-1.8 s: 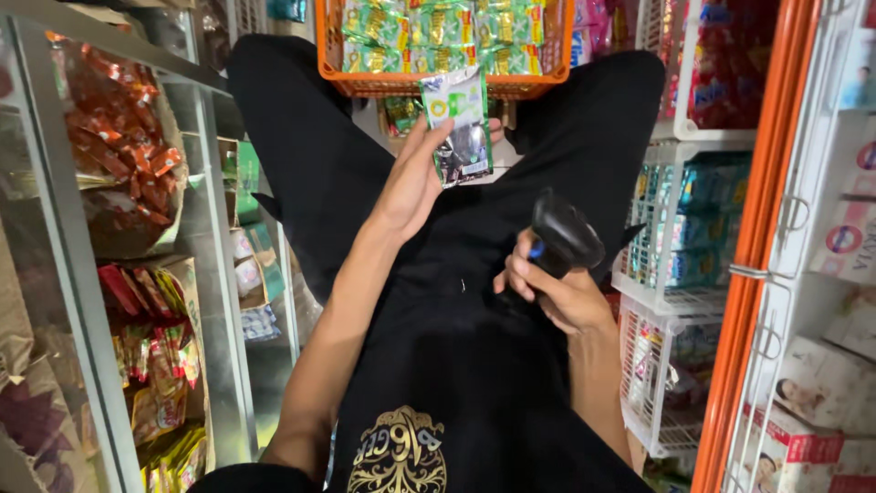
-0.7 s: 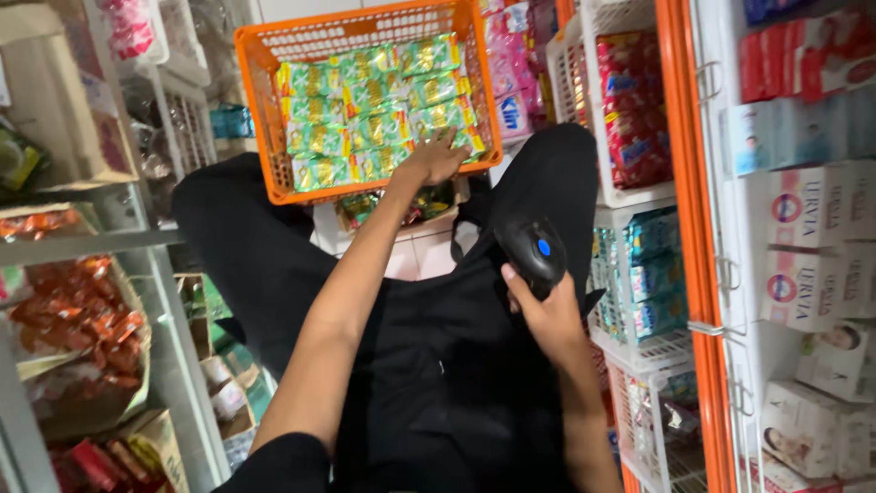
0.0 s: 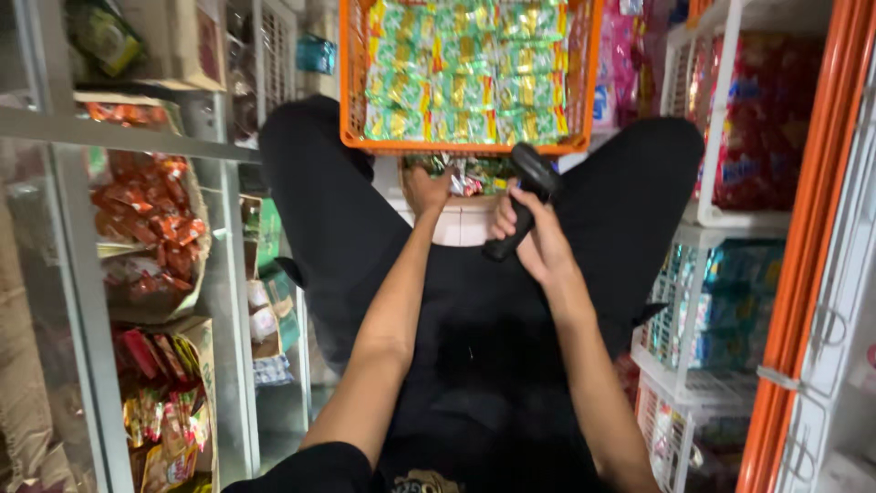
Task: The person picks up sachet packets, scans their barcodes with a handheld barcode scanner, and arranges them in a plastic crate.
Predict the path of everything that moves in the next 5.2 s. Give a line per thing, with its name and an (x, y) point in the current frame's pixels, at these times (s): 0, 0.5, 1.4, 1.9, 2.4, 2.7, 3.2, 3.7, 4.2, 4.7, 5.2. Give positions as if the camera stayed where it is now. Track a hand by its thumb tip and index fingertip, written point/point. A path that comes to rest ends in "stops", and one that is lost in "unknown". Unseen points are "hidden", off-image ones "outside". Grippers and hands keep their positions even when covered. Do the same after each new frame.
black handheld barcode scanner: (528, 189) (520, 184) (486, 198) (510, 187) (551, 183) (563, 167) (547, 173) (535, 164) (525, 170) (516, 179) (500, 178)
green and silver sachet: hidden (454, 173) (446, 122) (433, 148) (490, 182) (494, 139) (520, 92) (528, 86) stops
green and silver sachet: hidden hidden hidden hidden hidden hidden hidden hidden hidden (459, 189) (449, 217)
left hand: (452, 168)/(430, 169) (461, 178)/(450, 195) (443, 130)/(421, 100) (422, 125)/(450, 135) (483, 200)/(482, 178) (491, 145)/(494, 117) (521, 115)/(546, 96) (387, 143)/(388, 141) (446, 164)/(418, 165) (439, 164)/(456, 169) (460, 230)/(469, 206)
right hand: (516, 192)/(510, 192) (508, 184)/(502, 186) (467, 211)/(473, 215) (481, 196)/(484, 199) (500, 191)/(525, 185) (517, 173)/(539, 168) (507, 181)/(529, 178) (512, 165)/(519, 163) (508, 170)/(507, 173) (501, 177)/(497, 181) (464, 216)/(478, 195)

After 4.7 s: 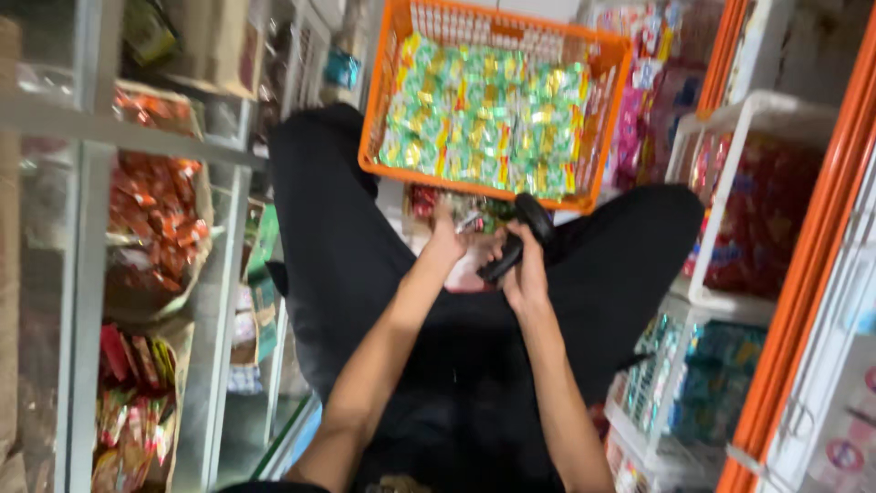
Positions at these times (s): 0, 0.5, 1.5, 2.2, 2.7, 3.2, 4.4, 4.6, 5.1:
black handheld barcode scanner: (527, 229) (516, 228) (568, 390) (572, 270) (581, 214) (578, 202) (563, 193) (589, 206) (552, 206)
green and silver sachet: (465, 223) (462, 259) (504, 246) (494, 284) (509, 181) (479, 124) (483, 135) stops
left hand: (450, 197)/(466, 204) (471, 273)/(481, 249) (492, 276)/(511, 249) (489, 270)/(503, 286) (499, 192)/(498, 178) (469, 140)/(489, 109) (463, 159)/(463, 156) (459, 235)/(463, 222) (469, 218)/(466, 209)
right hand: (513, 224)/(508, 227) (476, 258)/(491, 240) (532, 407)/(541, 426) (516, 309)/(545, 253) (540, 218)/(559, 218) (539, 207)/(555, 208) (534, 195)/(538, 193) (568, 202)/(566, 202) (529, 210)/(524, 208)

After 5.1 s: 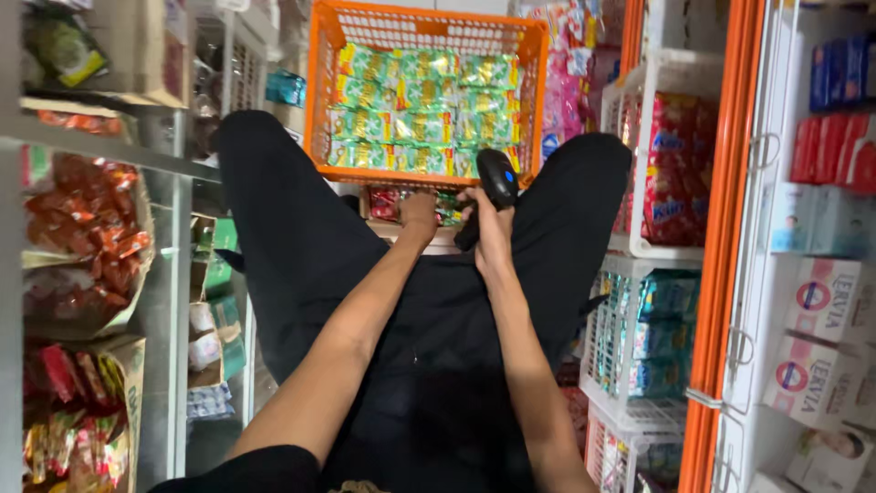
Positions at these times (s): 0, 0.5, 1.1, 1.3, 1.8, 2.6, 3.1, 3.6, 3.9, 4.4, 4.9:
black handheld barcode scanner: (495, 183) (494, 181) (450, 216) (437, 242) (479, 245) (507, 233) (543, 221) (553, 172) (529, 181) (522, 175) (533, 177)
green and silver sachet: (443, 210) (441, 215) (413, 190) (411, 194) (461, 184) (460, 211) (495, 227) (503, 107) (502, 106) (499, 101) (500, 97)
left hand: (431, 217)/(428, 209) (429, 212)/(429, 207) (395, 184)/(411, 185) (416, 198)/(427, 183) (458, 197)/(473, 190) (459, 222)/(467, 217) (480, 252)/(512, 196) (494, 136)/(507, 87) (496, 134)/(503, 93) (491, 124)/(515, 91) (415, 190)/(422, 189)
right hand: (474, 189)/(470, 189) (463, 191)/(473, 182) (441, 221)/(450, 211) (423, 247)/(440, 220) (455, 260)/(460, 267) (483, 235)/(478, 236) (503, 227)/(517, 226) (529, 180)/(528, 174) (507, 188)/(507, 186) (501, 184)/(500, 184) (518, 176)/(512, 183)

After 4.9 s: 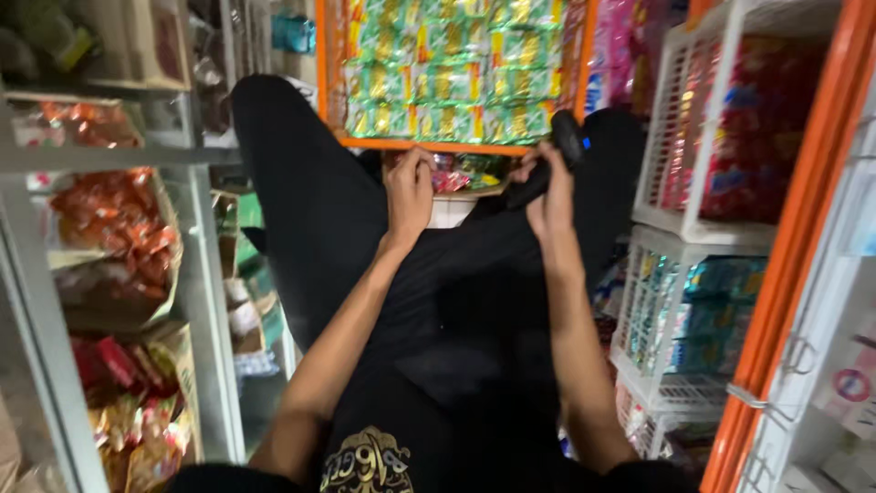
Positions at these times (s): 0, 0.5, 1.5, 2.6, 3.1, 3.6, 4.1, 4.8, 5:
black handheld barcode scanner: (563, 147) (550, 153) (502, 211) (502, 293) (569, 298) (549, 224) (522, 78) (492, 108) (498, 109)
green and silver sachet: hidden (468, 159) (435, 249) (457, 185) (472, 249) (481, 258) (449, 52) (445, 10) (446, 10)
left hand: (428, 165)/(435, 162) (462, 162)/(453, 161) (443, 292)/(388, 268) (451, 204)/(460, 171) (488, 261)/(494, 218) (499, 282)/(506, 254) (453, 64)/(460, 32) (453, 40)/(458, 6) (449, 32)/outside
right hand: (546, 146)/(538, 153) (536, 153)/(531, 156) (455, 242)/(474, 221) (477, 309)/(485, 322) (526, 293)/(527, 291) (498, 245)/(517, 229) (494, 84)/(492, 75) (470, 120)/(468, 120) (474, 118)/(473, 121)

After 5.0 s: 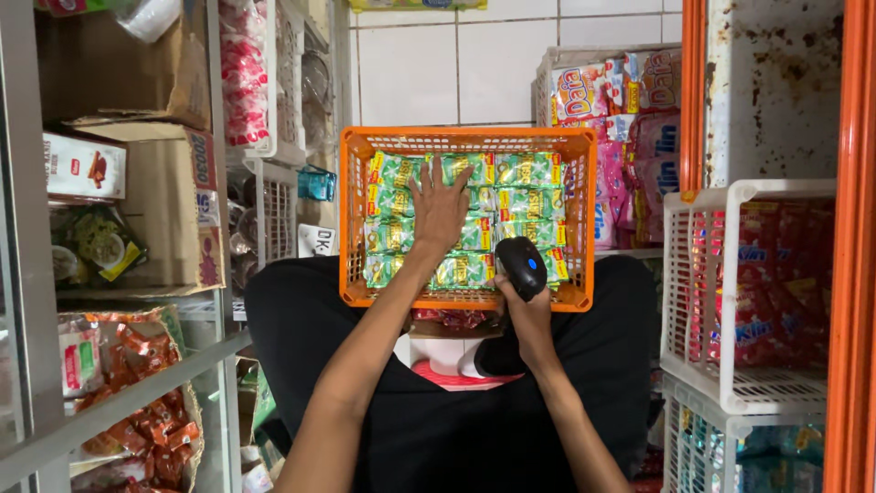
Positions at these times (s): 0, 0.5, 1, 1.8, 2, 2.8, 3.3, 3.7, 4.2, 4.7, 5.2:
black handheld barcode scanner: (520, 268) (521, 264) (520, 266) (520, 281) (531, 250) (518, 311) (521, 318) (523, 324) (532, 320) (526, 308) (535, 309)
left hand: (466, 193)/(469, 165) (424, 186)/(409, 160) (423, 179)/(398, 155) (464, 208)/(468, 186) (440, 270)/(444, 264) (467, 291)/(423, 279) (458, 292)/(429, 280) (451, 316)/(438, 306) (439, 290)/(417, 275) (471, 315)/(444, 292) (482, 306)/(451, 284)
right hand: (497, 278)/(496, 279) (499, 277)/(500, 272) (497, 278)/(497, 271) (498, 288)/(501, 280) (508, 259)/(506, 257) (496, 319)/(496, 319) (498, 323)/(499, 323) (501, 327)/(502, 329) (509, 325)/(514, 321) (502, 312)/(504, 309) (510, 311)/(512, 312)

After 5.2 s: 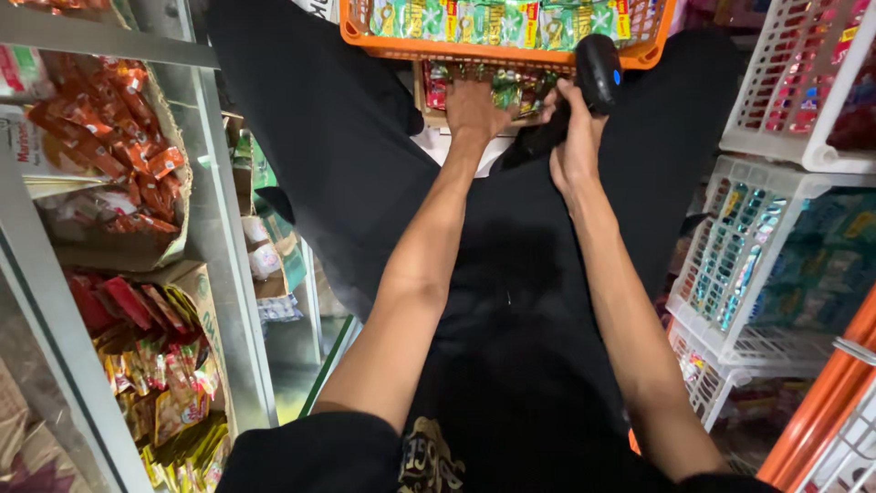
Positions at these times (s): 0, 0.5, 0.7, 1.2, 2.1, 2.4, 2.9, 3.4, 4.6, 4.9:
black handheld barcode scanner: (595, 79) (587, 81) (588, 77) (594, 80) (597, 77) (603, 79) (598, 82) (603, 81) (606, 92) (600, 210)
green and silver sachet: hidden hidden hidden hidden hidden hidden hidden (493, 83) (535, 151) (551, 159)
left hand: (517, 106)/(482, 81) (511, 107)/(481, 74) (510, 85)/(471, 43) (518, 143)/(487, 98) (531, 112)/(501, 89) (522, 124)/(497, 90) (538, 114)/(504, 95) (497, 118)/(498, 107) (543, 164)/(537, 125) (505, 122)/(561, 140)
right hand: (563, 82)/(565, 86) (556, 86)/(556, 88) (556, 86)/(561, 85) (561, 85)/(564, 83) (566, 84)/(565, 86) (569, 84)/(572, 85) (566, 89)/(569, 88) (571, 86)/(569, 92) (543, 133)/(569, 90) (594, 216)/(607, 181)

